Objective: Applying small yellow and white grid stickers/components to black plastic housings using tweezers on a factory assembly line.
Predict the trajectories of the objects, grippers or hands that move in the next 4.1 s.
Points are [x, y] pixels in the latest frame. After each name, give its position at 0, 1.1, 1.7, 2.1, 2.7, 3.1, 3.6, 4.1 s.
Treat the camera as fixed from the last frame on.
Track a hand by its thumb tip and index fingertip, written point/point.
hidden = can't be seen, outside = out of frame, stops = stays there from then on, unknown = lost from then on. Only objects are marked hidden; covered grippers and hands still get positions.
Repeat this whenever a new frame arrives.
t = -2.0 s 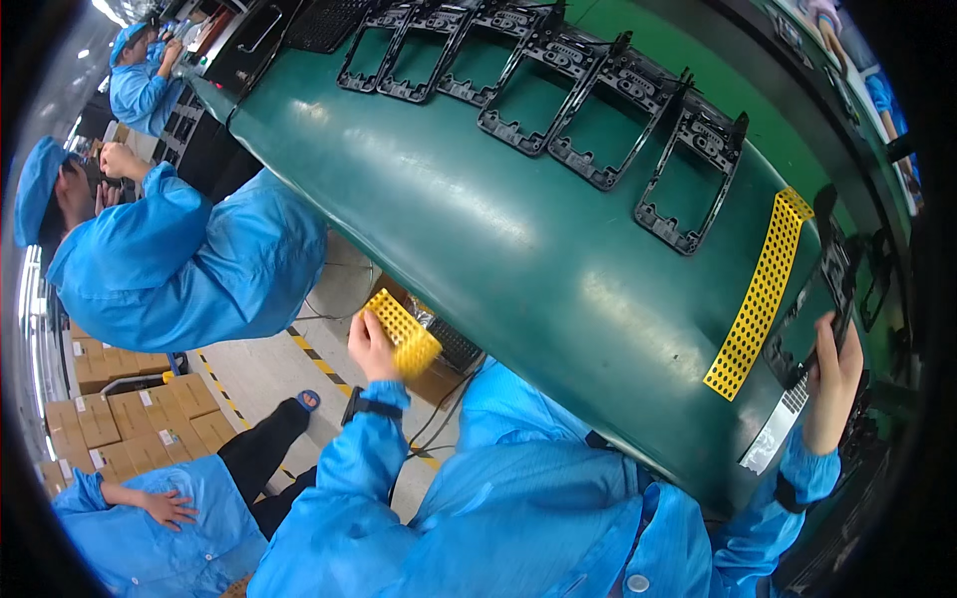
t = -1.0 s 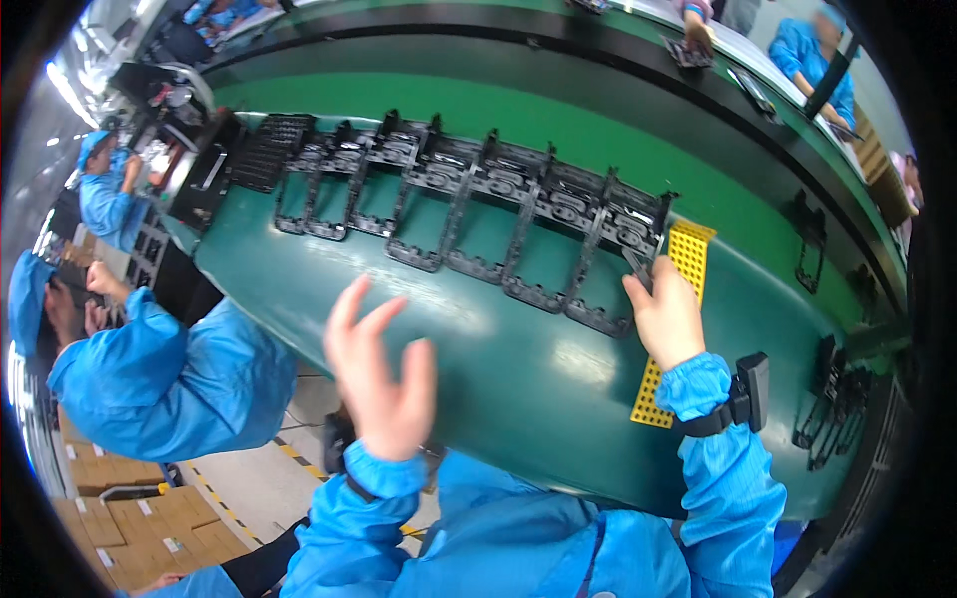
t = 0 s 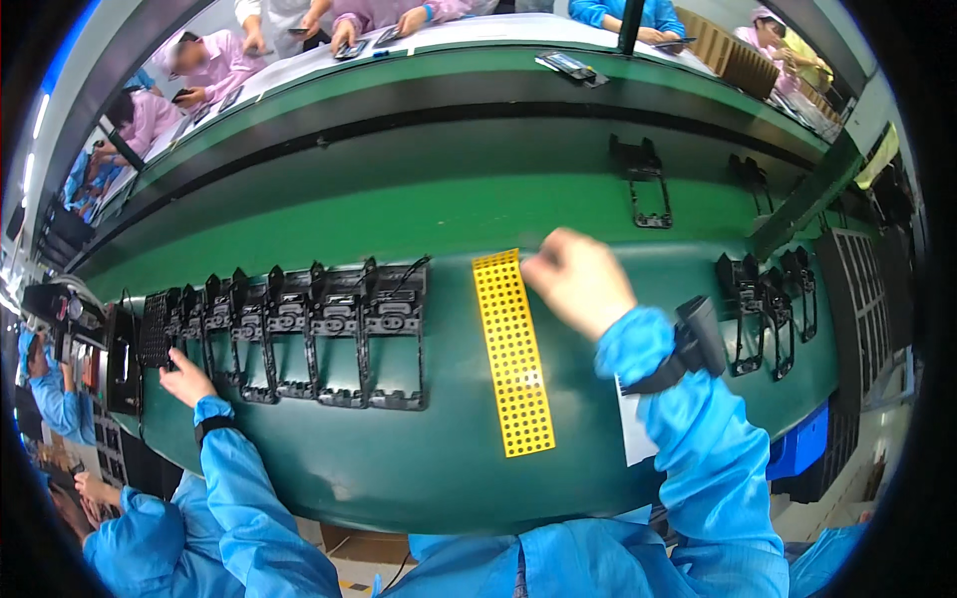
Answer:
yellow dotted sticker sheet: [513, 353] [513, 353] [521, 367] [521, 370] [623, 513] [605, 517] stops
black tweezers: hidden [636, 440] [617, 459] [613, 458] [731, 375] [712, 372] [699, 375] [697, 373]
white grid sticker sheet: [634, 426] [634, 426] [634, 426] [634, 426] [634, 426] [644, 393] stops
black plastic housing: [643, 182] [606, 396] [591, 415] [590, 412] [575, 388] stops
left hand: [173, 347]/[162, 368] [490, 303]/[482, 263] [505, 285]/[491, 265] [506, 316]/[485, 299] [661, 456]/[651, 443] [642, 446]/[630, 435] [637, 438]/[630, 431] [636, 432]/[633, 419]
right hand: [530, 265]/[548, 258] [628, 443]/[641, 432] [611, 462]/[624, 448] [607, 462]/[622, 445] [740, 361]/[715, 377] [699, 383]/[702, 369] [689, 383]/[689, 367] [687, 382]/[688, 368]

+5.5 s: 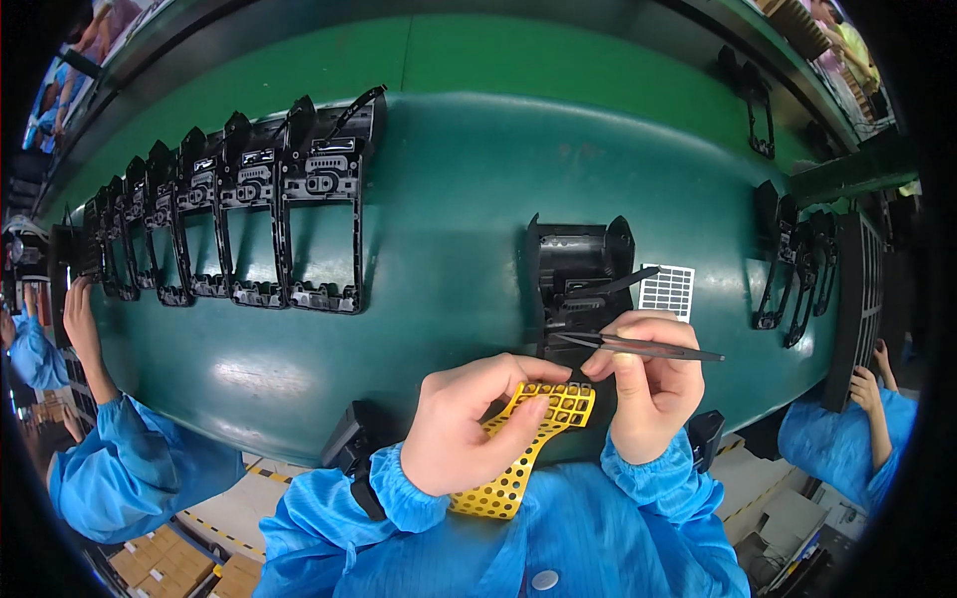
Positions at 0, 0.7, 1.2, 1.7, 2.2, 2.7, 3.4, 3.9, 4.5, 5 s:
black tweezers: [640, 347] [640, 352] [639, 356] [655, 344] [652, 344] [659, 324] [660, 325] [661, 328] [643, 394] [612, 319]
right hand: [615, 354]/[624, 329] [608, 356]/[622, 333] [614, 359]/[630, 334] [657, 355]/[652, 329] [655, 354]/[648, 327] [654, 332]/[657, 312] [646, 336]/[651, 310] [642, 338]/[649, 313] [605, 379]/[631, 364] [598, 339]/[622, 335]

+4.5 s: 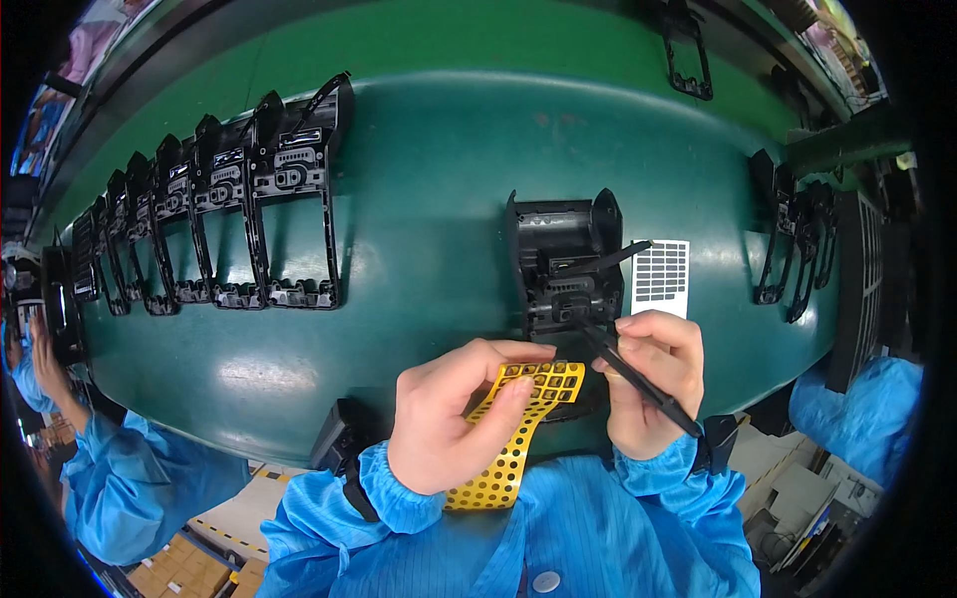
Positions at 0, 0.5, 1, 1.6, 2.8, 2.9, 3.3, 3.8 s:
yellow dotted sticker sheet: [513, 438] [507, 467] [510, 453] [519, 431] [639, 438] [639, 438] [639, 439] [631, 447]
black tweezers: [640, 380] [604, 300] [419, 193] [686, 67] [729, 298] stops
white grid sticker sheet: [659, 287] [659, 287] [659, 287] [659, 287] [678, 300] stops
black plastic housing: [568, 293] [560, 273] [386, 184] stops
black plastic housing: [685, 49] [685, 49] [685, 49] [654, 47] [588, 279] stops
left hand: [517, 377]/[512, 383] [517, 422]/[509, 422] [501, 414]/[493, 409] [503, 374]/[501, 379] [655, 379]/[644, 373] [653, 379]/[644, 372] [654, 375]/[643, 369] [657, 369]/[650, 363]
right hand: [599, 364]/[625, 348] [590, 322]/[615, 317] [419, 212]/[452, 200] [668, 71]/[679, 75] [715, 305]/[716, 284] stops

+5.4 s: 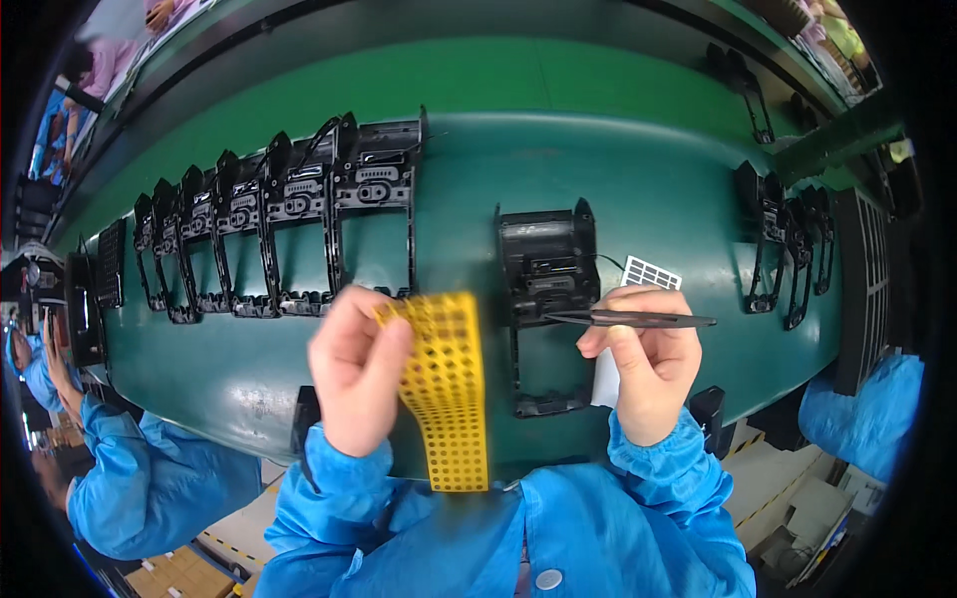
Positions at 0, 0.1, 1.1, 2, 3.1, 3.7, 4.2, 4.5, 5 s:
yellow dotted sticker sheet: [447, 392] [463, 415] [470, 410] [470, 411] [473, 412] stops
black tweezers: [631, 318] [618, 322] [610, 330] [610, 335] [611, 331] [640, 306] [634, 298] stops
left hand: [399, 316]/[395, 325] [448, 362]/[440, 367] [482, 373]/[467, 384] [482, 371]/[470, 378] [488, 374]/[475, 379] stops
right hand: [614, 328]/[620, 302] [597, 330]/[603, 306] [585, 336]/[596, 314] [604, 346]/[604, 323] [613, 341]/[606, 320] [644, 310]/[641, 293] [624, 307]/[624, 285] stops

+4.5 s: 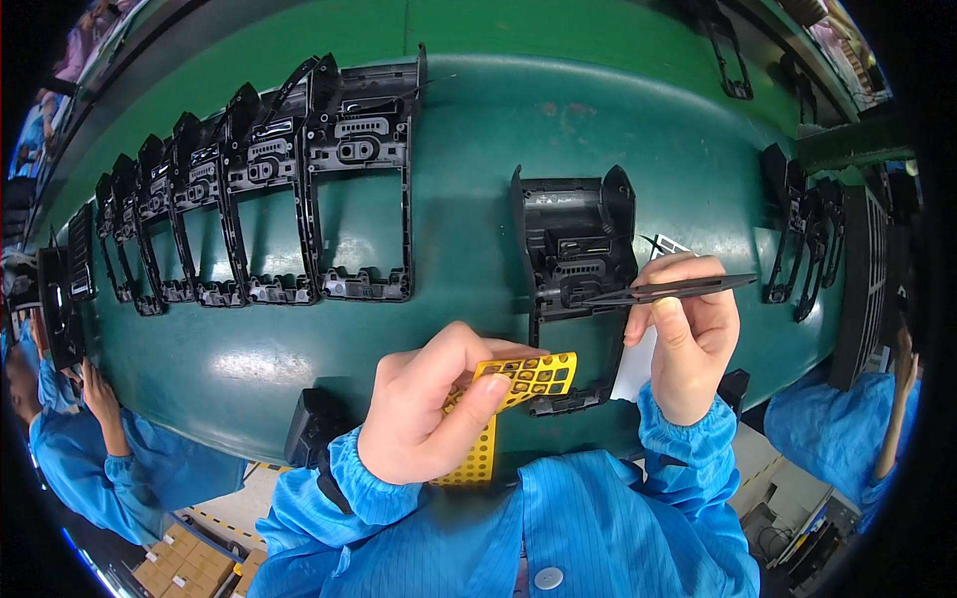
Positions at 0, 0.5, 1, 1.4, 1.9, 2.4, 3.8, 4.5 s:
yellow dotted sticker sheet: [490, 419] [491, 419] [489, 420] [486, 423] [450, 445] [394, 418] [604, 394] [736, 447]
black tweezers: [670, 290] [669, 290] [671, 299] [694, 384] [622, 230] [529, 182] [731, 38] [759, 122]
white grid sticker sheet: [643, 332] [643, 332] [643, 332] [643, 332] [643, 332] [643, 332] [643, 332] [761, 337]
black plastic housing: [574, 281] [574, 281] [574, 281] [574, 281] [559, 213] [477, 191] [481, 174] [481, 174]
black plastic housing: [721, 49] [721, 49] [721, 49] [721, 49] [721, 49] [721, 49] [709, 46] [656, 271]
left hand: [501, 376]/[480, 380] [502, 374]/[481, 378] [501, 374]/[482, 378] [499, 375]/[485, 380] [457, 392]/[454, 387] [310, 366]/[321, 349] [622, 306]/[609, 310] [719, 430]/[712, 414]
right hand: [660, 300]/[658, 272] [658, 301]/[659, 273] [648, 312]/[655, 283] [655, 360]/[686, 343] [596, 255]/[621, 266] [511, 210]/[525, 208] [724, 51]/[733, 38] [735, 296]/[725, 303]

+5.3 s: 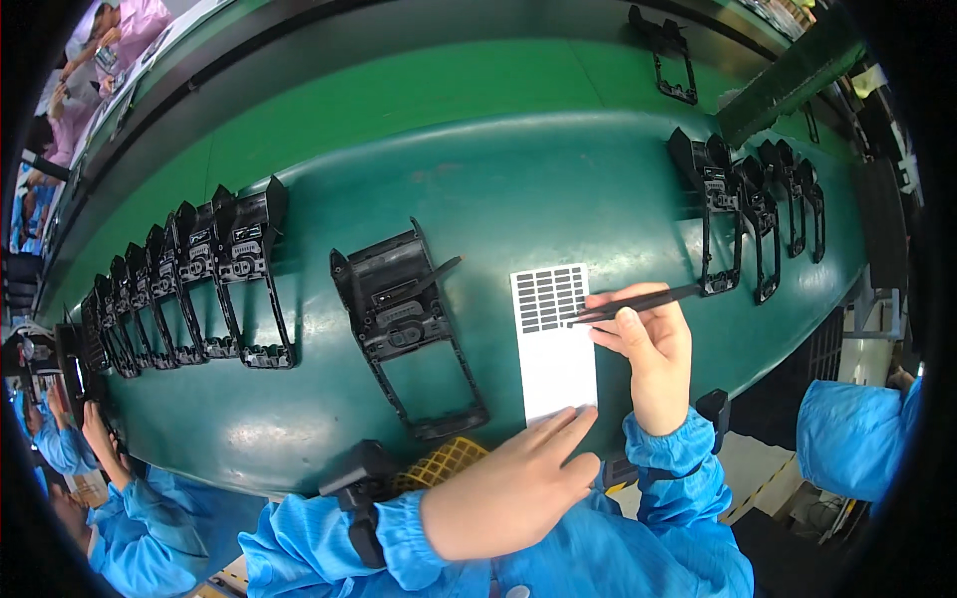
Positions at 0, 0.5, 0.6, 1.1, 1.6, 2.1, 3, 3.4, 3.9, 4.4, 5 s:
yellow dotted sticker sheet: [444, 463] [444, 463] [444, 463] [444, 463] [444, 463] [444, 463] [352, 465] [421, 457] [431, 455] stops
black tweezers: [636, 303] [643, 310] [643, 311] [633, 319] [636, 311] [635, 313] [629, 322] [506, 319] [508, 314] [499, 320] hidden
white grid sticker sheet: [553, 344] [560, 328] [560, 327] [556, 329] [557, 332] [555, 333] [562, 371] [562, 371] [562, 371] hidden hidden
left hand: [576, 483]/[566, 472] [544, 402]/[534, 391] [545, 402]/[535, 392] [543, 394]/[532, 381] [544, 392]/[532, 379] [542, 392]/[531, 379] [313, 411]/[342, 415] [388, 418]/[392, 425] [396, 412]/[399, 421] [410, 408]/[394, 422] [410, 408]/[396, 421]
right hand: [625, 309]/[617, 296] [624, 321]/[630, 298] [622, 321]/[629, 299] [614, 325]/[619, 309] [617, 322]/[622, 305] [613, 323]/[619, 306] [616, 330]/[619, 307] [501, 331]/[503, 310] [493, 334]/[498, 304] [473, 339]/[481, 311] unknown

